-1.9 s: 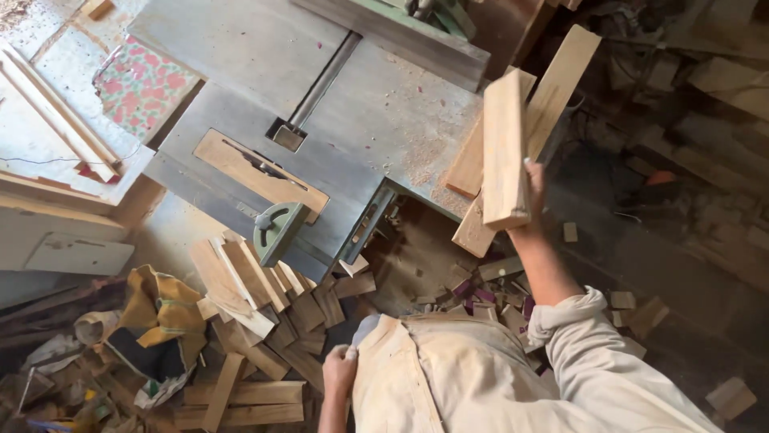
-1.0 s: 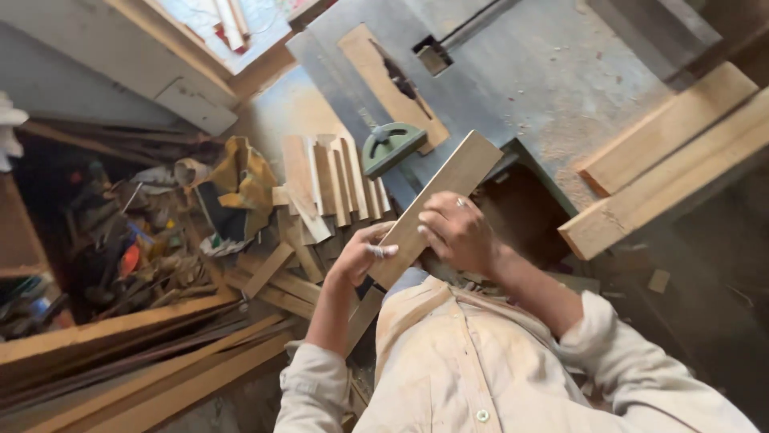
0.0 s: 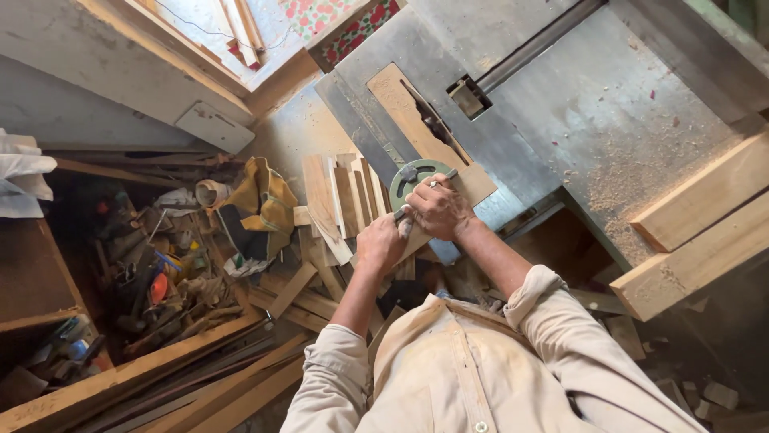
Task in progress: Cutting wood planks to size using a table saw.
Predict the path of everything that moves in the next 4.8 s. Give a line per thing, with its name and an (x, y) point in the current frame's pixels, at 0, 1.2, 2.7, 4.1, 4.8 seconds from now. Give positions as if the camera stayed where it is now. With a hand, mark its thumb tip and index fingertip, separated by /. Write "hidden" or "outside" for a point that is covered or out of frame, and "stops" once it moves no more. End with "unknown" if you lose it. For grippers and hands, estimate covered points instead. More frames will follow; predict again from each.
short wooden plank: (435, 216) (434, 206) (434, 204) (428, 193) (426, 188)
green miter gauge: (421, 185) (416, 176) (415, 177) (412, 165) (410, 158)
left hand: (408, 219)/(395, 225) (408, 208)/(391, 218) (407, 209)/(388, 221) (404, 195)/(385, 210) (401, 191)/(382, 205)
right hand: (405, 209)/(410, 202) (402, 195)/(408, 193) (402, 195)/(408, 194) (398, 181)/(405, 180) (395, 176)/(402, 175)

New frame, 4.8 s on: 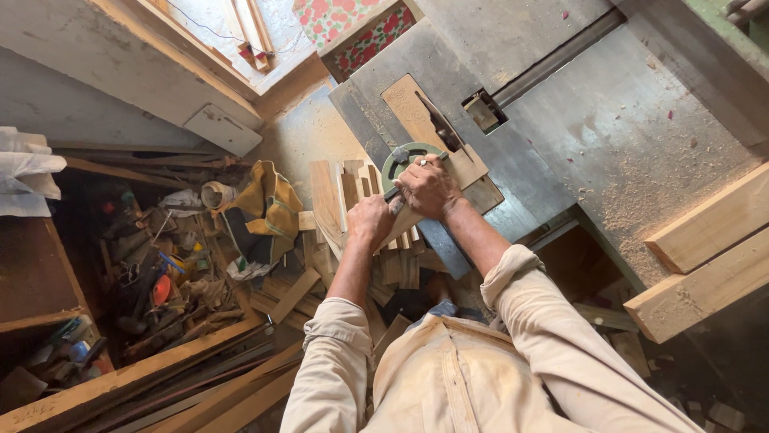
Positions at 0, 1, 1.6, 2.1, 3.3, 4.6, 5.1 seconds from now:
short wooden plank: (428, 196) (421, 190) (432, 252) (493, 279) (535, 131) (445, 236) (450, 234)
green miter gauge: (412, 166) (407, 160) (426, 207) (421, 211) (421, 211) (435, 202) (436, 201)
left hand: (402, 199)/(383, 212) (400, 190)/(381, 205) (420, 242)/(403, 259) (474, 310)/(483, 311) (429, 357)/(424, 355) (411, 249)/(386, 239) (423, 238)/(408, 247)
right hand: (397, 183)/(404, 182) (392, 175)/(399, 175) (448, 235)/(443, 224) (523, 318)/(517, 286) (552, 115)/(558, 105) (418, 243)/(418, 220) (423, 232)/(423, 219)

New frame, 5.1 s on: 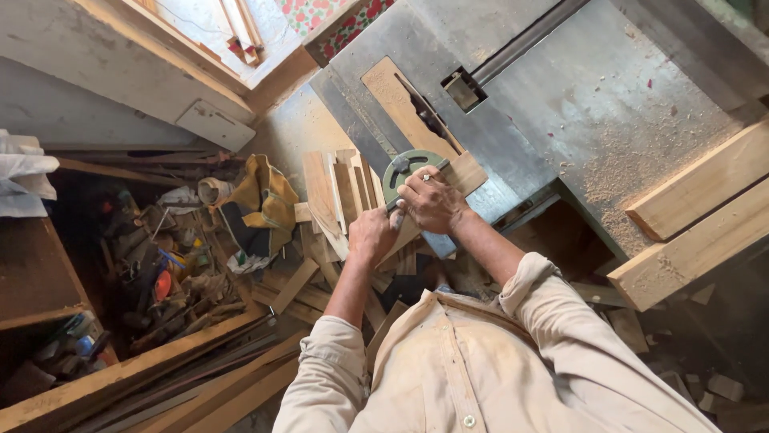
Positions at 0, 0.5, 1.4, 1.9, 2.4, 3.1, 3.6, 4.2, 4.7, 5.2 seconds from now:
short wooden plank: (428, 204) (424, 205) (419, 200) (416, 194) (414, 190) (409, 181) (405, 175) (403, 171) (440, 242) (599, 346)
green miter gauge: (413, 173) (408, 172) (404, 167) (401, 162) (399, 158) (396, 151) (393, 144) (392, 140) (430, 197) (466, 273)
left hand: (402, 209)/(390, 220) (398, 208)/(386, 218) (393, 202)/(380, 214) (390, 195)/(376, 208) (389, 191)/(374, 205) (385, 183)/(370, 197) (381, 176)/(368, 191) (380, 172)/(367, 185) (425, 235)/(409, 248) (533, 368)/(512, 317)
right hand: (401, 204)/(401, 191) (399, 200)/(398, 192) (395, 191)/(393, 185) (393, 184)/(390, 179) (392, 181)/(388, 173) (390, 172)/(384, 165) (386, 166)/(381, 159) (382, 162)/(380, 155) (430, 230)/(423, 218) (657, 338)/(659, 322)

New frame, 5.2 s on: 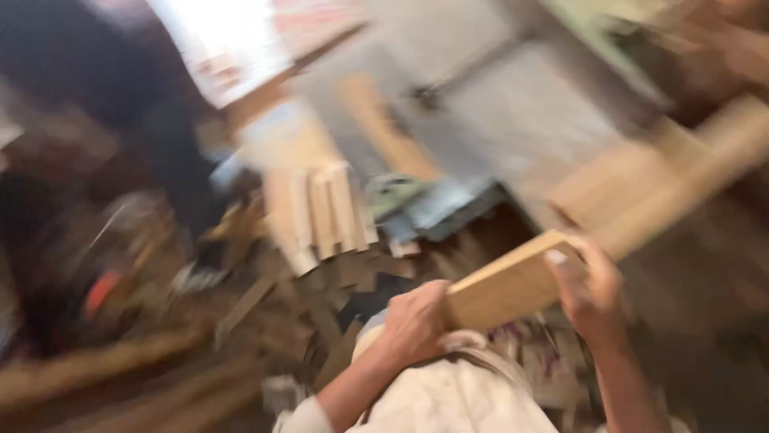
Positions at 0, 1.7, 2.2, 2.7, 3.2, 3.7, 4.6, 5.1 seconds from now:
short wooden plank: (511, 284) hidden hidden hidden outside (400, 144) (364, 144) (364, 144)
left hand: (469, 323)/(443, 287) outside unknown

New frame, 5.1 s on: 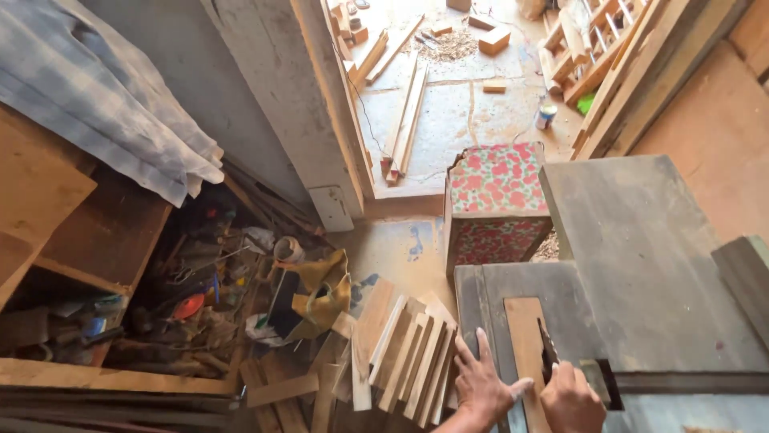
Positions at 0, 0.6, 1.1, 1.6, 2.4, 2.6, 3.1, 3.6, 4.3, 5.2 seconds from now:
left hand: (531, 382)/(473, 328) (519, 365)/(471, 314) (521, 360)/(476, 311) (507, 356)/(463, 308) (527, 391)/(499, 340) outside/(523, 413) outside outside outside outside
right hand: (554, 366)/(559, 376) (616, 355)/(613, 351) (595, 372)/(597, 363) (576, 368)/(595, 359) outside outside outside outside outside outside

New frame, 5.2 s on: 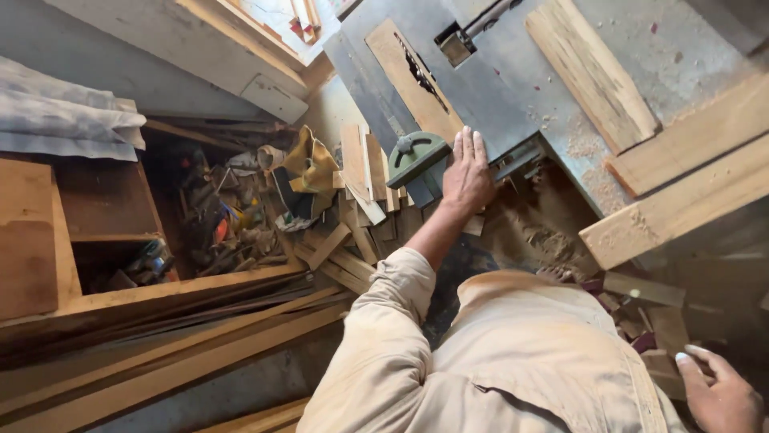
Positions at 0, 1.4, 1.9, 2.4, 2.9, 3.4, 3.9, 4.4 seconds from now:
right hand: (681, 360)/(692, 354) outside outside outside outside outside outside outside

